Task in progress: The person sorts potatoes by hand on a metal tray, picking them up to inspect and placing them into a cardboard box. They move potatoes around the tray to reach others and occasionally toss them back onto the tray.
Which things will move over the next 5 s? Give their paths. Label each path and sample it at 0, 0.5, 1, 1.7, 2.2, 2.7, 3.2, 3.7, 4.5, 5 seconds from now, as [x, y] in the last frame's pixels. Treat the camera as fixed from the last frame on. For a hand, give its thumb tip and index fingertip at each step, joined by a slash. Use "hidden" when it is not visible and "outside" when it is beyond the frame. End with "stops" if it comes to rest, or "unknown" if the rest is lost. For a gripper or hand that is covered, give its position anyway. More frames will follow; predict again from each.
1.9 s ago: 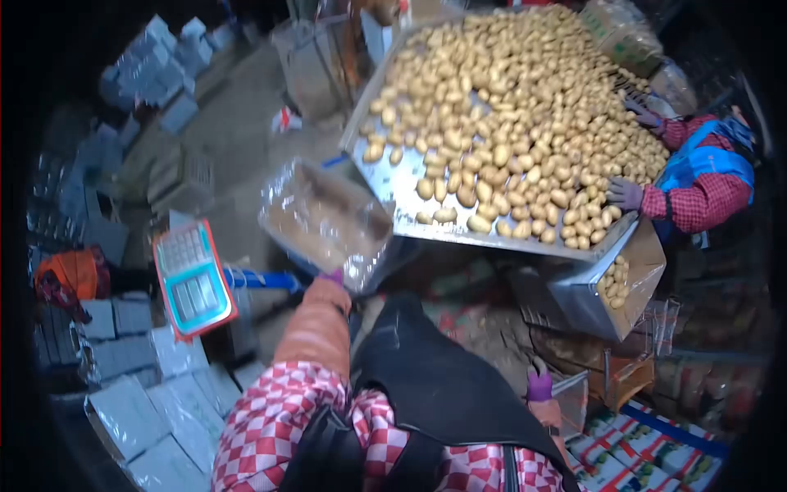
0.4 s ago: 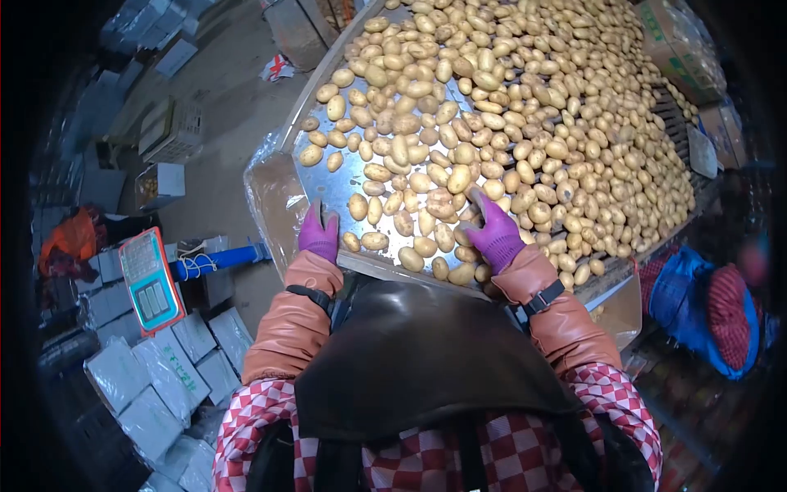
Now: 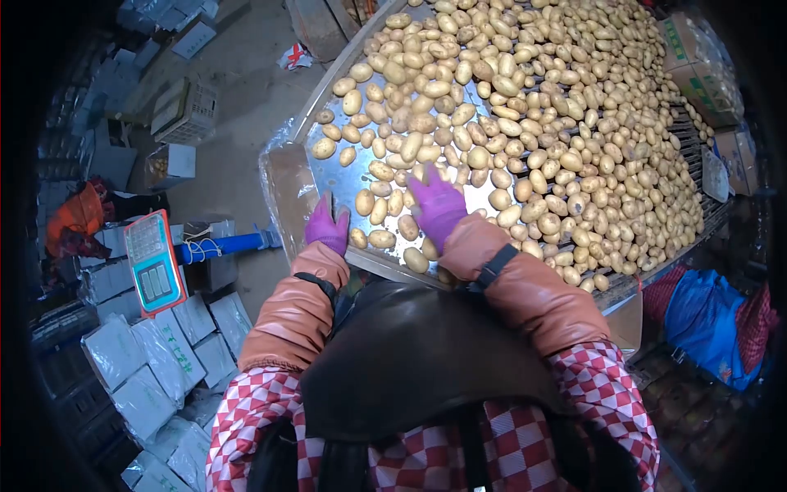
lined cardboard box with potatoes: [623, 322] [623, 322] [623, 322] [623, 322] [623, 322] [623, 322] [623, 322] [601, 369] [587, 349] [587, 349]
pair of large potatoes: hidden hidden [432, 122] [475, 191] [533, 281] [576, 370] hidden hidden hidden hidden
left hand: [347, 212]/[326, 191] [347, 215]/[329, 191] [346, 215]/[326, 188] [349, 170]/[334, 145] [442, 244]/[462, 214] [432, 232]/[455, 203] [430, 232]/[454, 203] [434, 229]/[456, 202] [436, 227]/[458, 200] [441, 222]/[458, 192]
right hand: [415, 210]/[411, 179] [399, 160]/[394, 142] [418, 107]/[424, 107] [452, 212]/[467, 185] [552, 287]/[538, 261] [584, 378]/[581, 367] [571, 370]/[574, 368] [510, 354]/[521, 349] [608, 358]/[614, 348] [558, 329]/[559, 329]

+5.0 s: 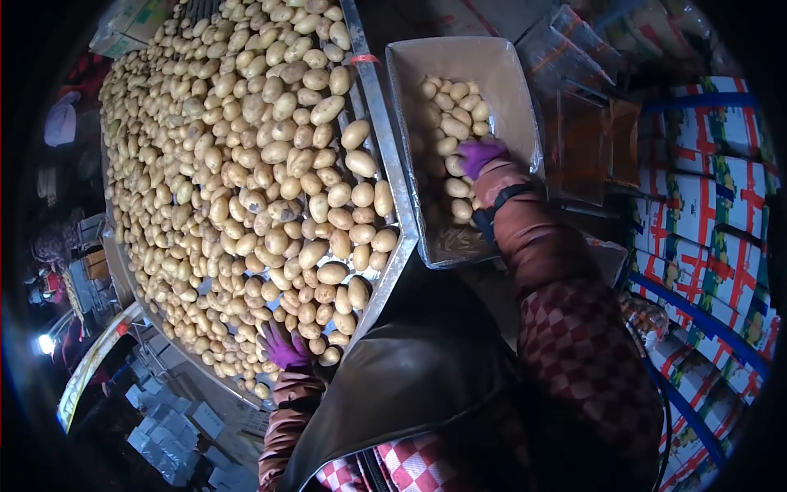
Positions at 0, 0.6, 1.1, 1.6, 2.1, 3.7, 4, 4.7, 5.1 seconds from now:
long yellow potato: hidden hidden [431, 113] [511, 127] [588, 130] [477, 111] hidden hidden hidden
left hand: [298, 332]/[270, 319] [298, 333]/[270, 319] [297, 333]/[270, 319] [295, 330]/[271, 316] [292, 330]/[269, 318] [294, 330]/[270, 318] [292, 331]/[271, 321] [303, 387]/[282, 375] [281, 396]/[272, 386]
right hand: [454, 157]/[458, 151] [416, 118]/[414, 103] [423, 117]/[423, 104] [534, 125]/[504, 123] [539, 138]/[543, 129] [456, 122]/[467, 95] [514, 144]/[509, 124] [309, 301]/[300, 291] [303, 289]/[296, 280]

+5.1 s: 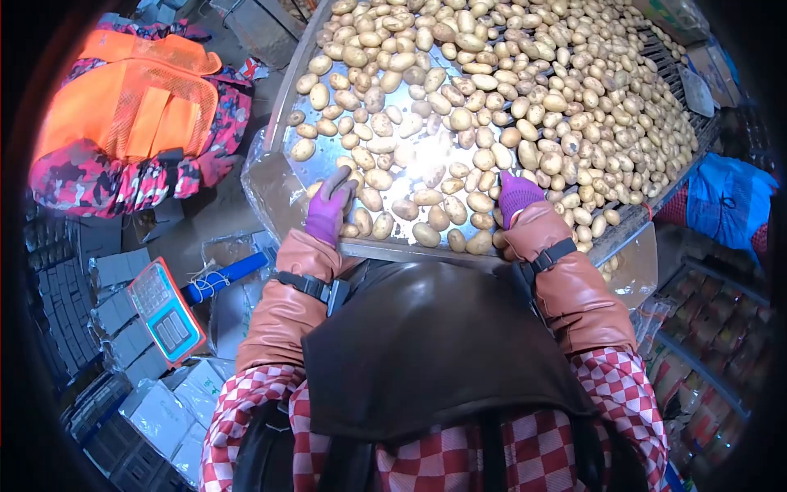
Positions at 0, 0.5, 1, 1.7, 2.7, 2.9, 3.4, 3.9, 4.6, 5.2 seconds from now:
small potato: hidden [549, 197] [497, 213] hidden hidden hidden hidden hidden hidden hidden
small round potato: hidden hidden hidden hidden hidden hidden [379, 83] [459, 153] hidden hidden
handful of blemished potatoes: hidden hidden hidden hidden hidden hidden hidden [506, 182] [509, 224] hidden
left hand: [345, 189]/[345, 171] [418, 224]/[429, 196] [414, 228]/[417, 201] [367, 109]/[360, 93] [374, 113]/[370, 107] [380, 86]/[383, 74] [389, 91]/[387, 79] [461, 163]/[469, 145] [427, 217]/[441, 191] [427, 213]/[443, 198]
right hand: [501, 195]/[502, 184] [558, 196]/[545, 182] [495, 236]/[500, 233] [465, 188]/[454, 165] [442, 170]/[433, 161] [457, 189]/[444, 175] [519, 153]/[536, 132] [499, 186]/[499, 160] [539, 210]/[506, 198] [551, 365]/[545, 356]

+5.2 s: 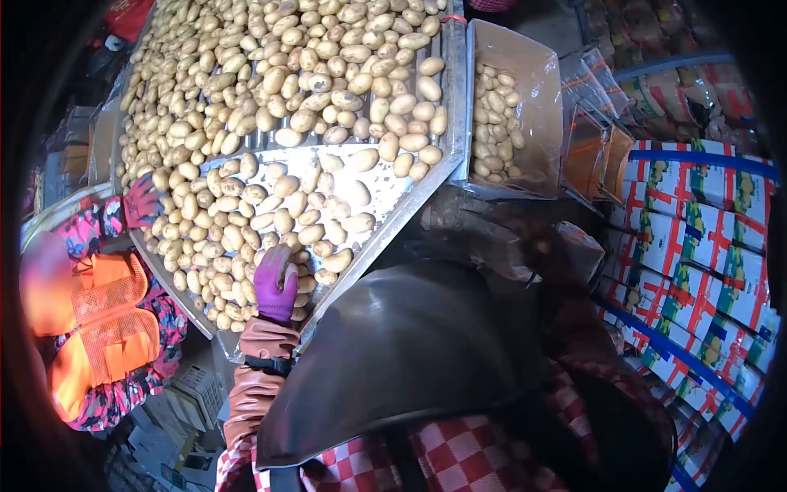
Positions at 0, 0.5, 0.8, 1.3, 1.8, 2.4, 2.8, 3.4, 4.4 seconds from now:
oval yellow potato: hidden hidden hidden hidden [307, 160] [424, 164] hidden hidden hidden
left hand: [294, 270]/[289, 249] [289, 273]/[268, 249] [277, 306]/[257, 293] [285, 257]/[273, 245] [318, 171]/[308, 149] [404, 167]/[388, 141] [321, 252]/[304, 226] [298, 308]/[280, 296] [263, 225]/[246, 203]
right hand: [539, 229]/[526, 228] [502, 217]/[490, 207] [339, 183]/[330, 176] [331, 191]/[312, 165] [455, 168]/[439, 151] [462, 138]/[445, 128] [509, 111]/[474, 113] [345, 242]/[348, 231] [282, 205]/[279, 211]

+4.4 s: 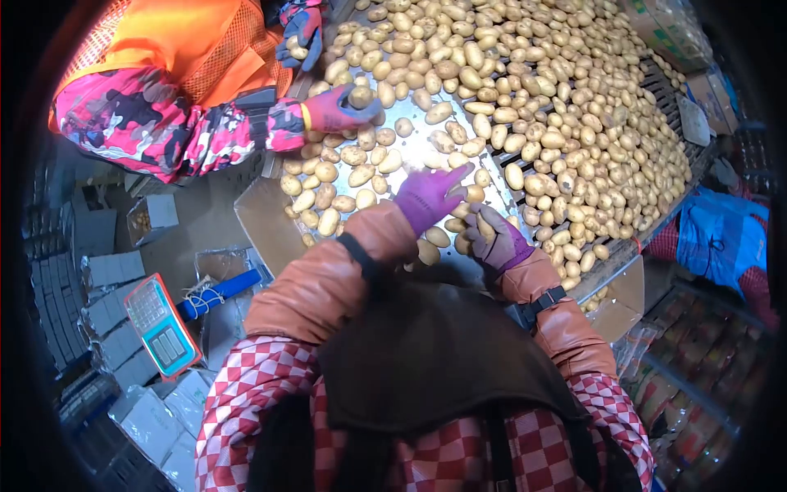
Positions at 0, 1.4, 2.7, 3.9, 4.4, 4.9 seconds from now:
blemished potato: [486, 228] [477, 165] hidden hidden hidden hidden
left hand: [461, 210]/[468, 181] [384, 160]/[385, 146] [522, 282]/[534, 253] [423, 252]/[436, 227] [386, 247]/[393, 220] [395, 249]/[403, 225]
right hand: [481, 217]/[466, 210] [483, 181]/[466, 171] [583, 304]/[573, 291] [499, 266]/[522, 246] [551, 267]/[557, 245] [571, 279]/[567, 269]

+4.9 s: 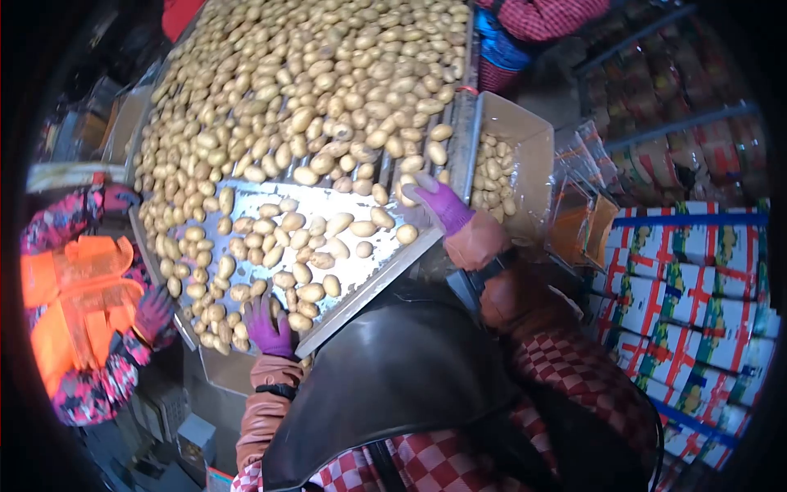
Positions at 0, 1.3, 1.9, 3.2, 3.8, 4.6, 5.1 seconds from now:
left hand: [283, 315]/[268, 296] [281, 316]/[264, 297] [282, 315]/[266, 299] [261, 235]/[254, 227] [273, 232]/[271, 221] [249, 336]/[239, 333] [266, 335]/[255, 327]
right hand: [412, 189]/[409, 184] [376, 205]/[372, 190] [334, 275]/[321, 243] [312, 274]/[297, 258] [328, 253]/[314, 233] [373, 196]/[360, 199] [316, 228]/[315, 217]

